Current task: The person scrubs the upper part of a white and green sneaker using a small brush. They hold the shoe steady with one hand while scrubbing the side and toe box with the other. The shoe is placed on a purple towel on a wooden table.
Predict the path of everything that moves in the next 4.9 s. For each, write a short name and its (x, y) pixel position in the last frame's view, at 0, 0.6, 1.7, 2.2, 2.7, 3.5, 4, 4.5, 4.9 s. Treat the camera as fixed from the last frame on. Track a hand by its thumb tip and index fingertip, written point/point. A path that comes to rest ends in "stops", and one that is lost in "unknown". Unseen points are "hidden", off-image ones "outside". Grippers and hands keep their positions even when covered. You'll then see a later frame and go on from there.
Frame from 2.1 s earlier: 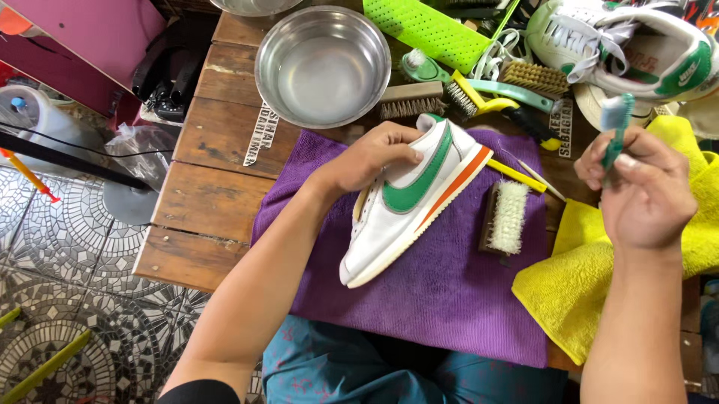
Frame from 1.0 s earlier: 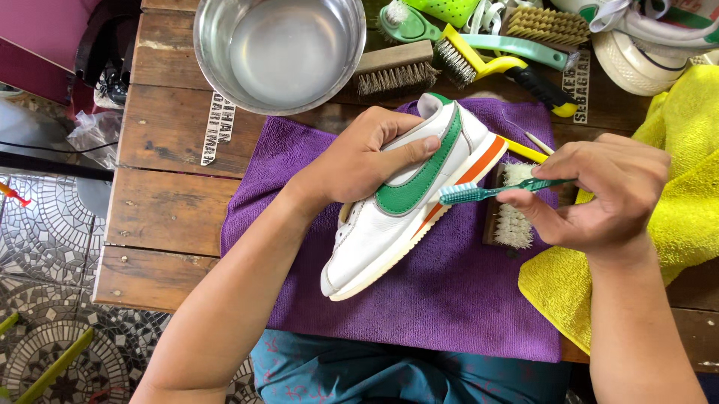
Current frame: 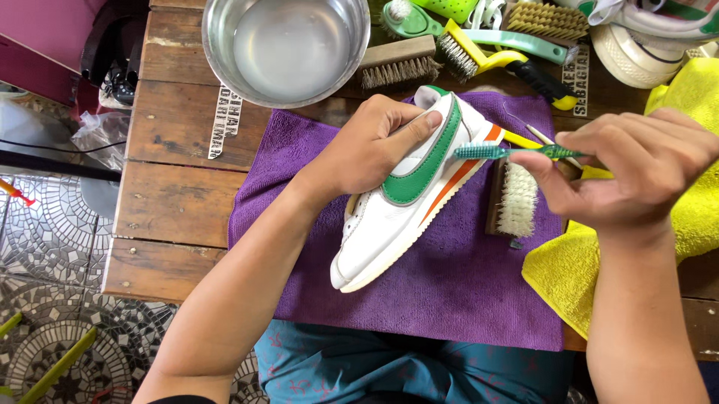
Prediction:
teal toothbrush: (528, 153) (506, 169) (498, 183) (516, 153) (513, 148) (507, 140) (512, 132) (494, 143) (498, 128)
left hand: (442, 117)/(395, 143) (439, 114)/(396, 144) (436, 118)/(392, 148) (420, 122)/(383, 143) (418, 122)/(377, 138) (426, 124)/(428, 153) (424, 127)/(436, 151) (425, 127)/(423, 157) (432, 111)/(442, 134)
right hand: (510, 155)/(566, 152) (486, 176)/(528, 159) (496, 196)/(527, 174) (504, 160)/(544, 146) (501, 156)/(536, 140) (495, 144)/(525, 135) (496, 133)/(532, 128) (480, 142)/(512, 137) (483, 125)/(522, 134)

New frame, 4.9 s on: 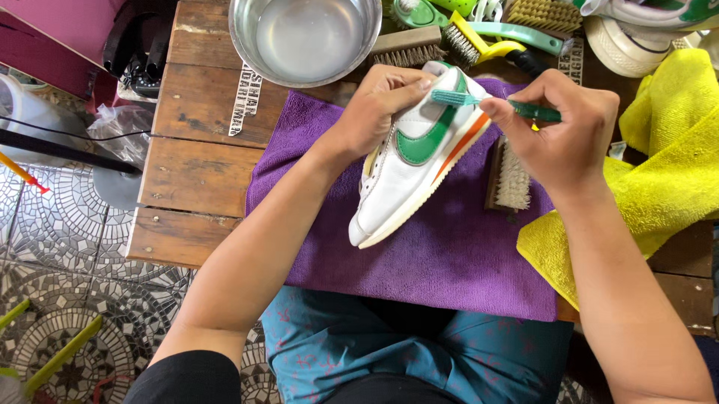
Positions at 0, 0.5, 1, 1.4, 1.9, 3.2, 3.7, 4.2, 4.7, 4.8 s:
left hand: (437, 85)/(445, 107) (430, 86)/(454, 90) (431, 87)/(455, 88) (431, 90)/(457, 92) (433, 89)/(460, 84) (430, 86)/(457, 83) (426, 87)/(456, 82) (434, 84)/(464, 76) (427, 85)/(454, 78) (427, 85)/(454, 79)
right hand: (482, 100)/(518, 111) (505, 90)/(523, 95) (483, 109)/(503, 109) (494, 100)/(507, 101) (495, 98)/(508, 100) (492, 97)/(505, 98) (497, 85)/(510, 92) (489, 93)/(502, 98) (493, 88)/(507, 91) (491, 89)/(510, 90)

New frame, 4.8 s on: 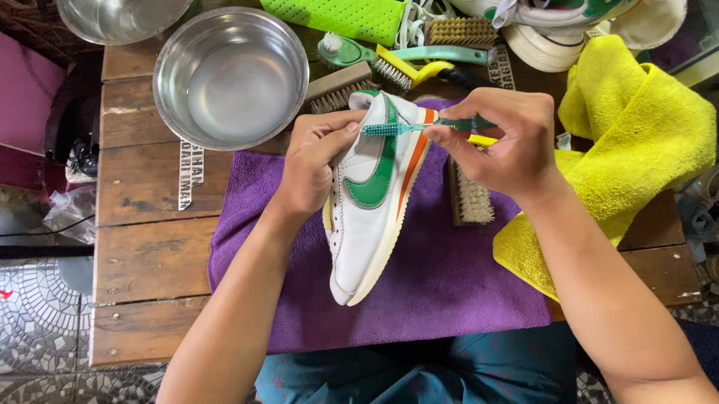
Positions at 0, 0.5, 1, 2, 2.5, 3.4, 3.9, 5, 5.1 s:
teal toothbrush: (427, 126) (429, 129) (429, 124) (402, 166) (405, 161) (420, 143) (433, 120) (421, 134) (409, 158)
left hand: (362, 128)/(387, 116) (361, 127)/(388, 128) (359, 128)/(390, 128) (355, 138)/(392, 125) (358, 136)/(391, 118) (358, 139)/(391, 137) (357, 129)/(388, 118) (361, 135)/(389, 110) (362, 135)/(392, 109)
right hand: (424, 120)/(443, 117) (426, 132)/(446, 125) (424, 119)/(445, 117) (396, 169)/(415, 157) (400, 165)/(417, 151) (416, 144)/(439, 136) (427, 116)/(442, 114) (418, 129)/(429, 130) (409, 153)/(419, 152)

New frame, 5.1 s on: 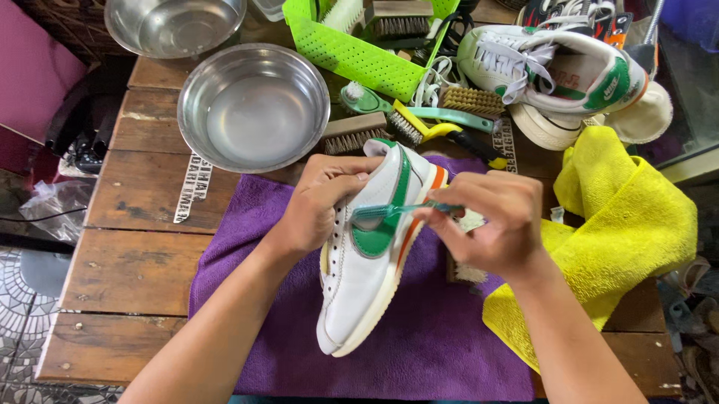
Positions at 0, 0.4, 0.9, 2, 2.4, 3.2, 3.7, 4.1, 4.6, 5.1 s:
white sneaker with green swoosh, unlaced: (373, 245) (373, 244) (373, 243) (367, 239) (368, 239) (370, 242) (370, 243) (366, 241) (361, 245) (353, 242)
teal toothbrush: (413, 208) (445, 168) (447, 165) (433, 197) (411, 229) (420, 199) (419, 194) (429, 203) (448, 195) (429, 229)
right hand: (415, 203)/(424, 203) (446, 165)/(460, 166) (443, 162)/(458, 161) (439, 193)/(449, 193) (409, 235)/(423, 223) (411, 212)/(429, 210) (417, 200)/(431, 194) (424, 209)/(442, 202) (459, 191)/(463, 192) (427, 229)/(449, 220)

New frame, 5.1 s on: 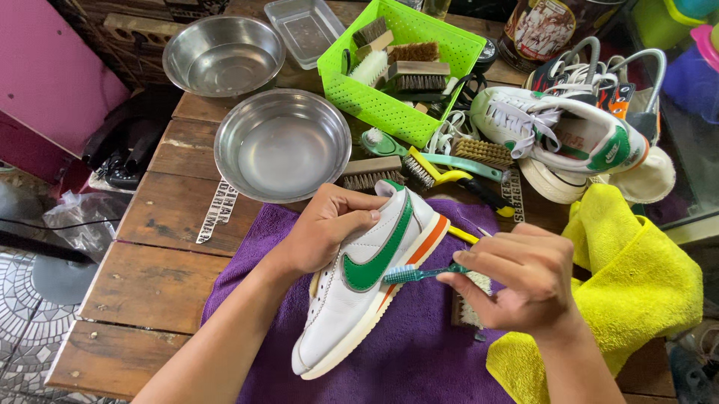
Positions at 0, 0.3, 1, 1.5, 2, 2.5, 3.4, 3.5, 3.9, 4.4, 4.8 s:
teal toothbrush: (438, 272) (443, 268) (457, 243) (463, 225) (437, 247) (427, 252) (453, 220) (424, 251) (454, 219) (419, 252) (418, 257)
left hand: (382, 218)/(407, 208) (382, 220)/(408, 208) (384, 220)/(409, 210) (389, 231)/(415, 211) (383, 231)/(419, 215) (378, 229)/(420, 220) (371, 226)/(414, 203) (368, 222)/(401, 232) (371, 221)/(411, 227) (367, 224)/(409, 211) (380, 223)/(415, 207)
right hand: (436, 272)/(457, 265) (440, 269)/(462, 262) (454, 245)/(474, 239) (468, 225)/(485, 223) (437, 251)/(455, 244) (429, 255)/(445, 251) (455, 221)/(462, 219) (425, 254)/(444, 252) (453, 220)/(472, 221) (417, 257)/(431, 252) (415, 261)/(431, 257)

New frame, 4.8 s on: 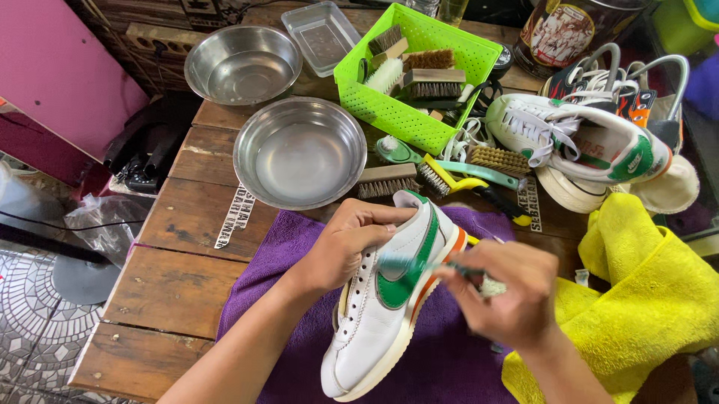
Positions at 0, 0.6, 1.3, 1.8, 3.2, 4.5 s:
white sneaker with green swoosh, unlaced: (392, 294) (390, 294) (388, 293) (389, 290) (387, 287) (390, 271)
teal toothbrush: (436, 267) (415, 294) (421, 267) (418, 297) (429, 284) (430, 263)
left hand: (397, 233)/(432, 217) (397, 238)/(432, 219) (393, 233)/(425, 215) (392, 230)/(421, 213) (399, 223)/(418, 208) (399, 213)/(406, 194)
right hand: (433, 271)/(449, 268) (413, 297)/(432, 289) (424, 267)/(439, 261) (417, 300)/(432, 289) (430, 279)/(435, 277) (430, 260)/(437, 256)

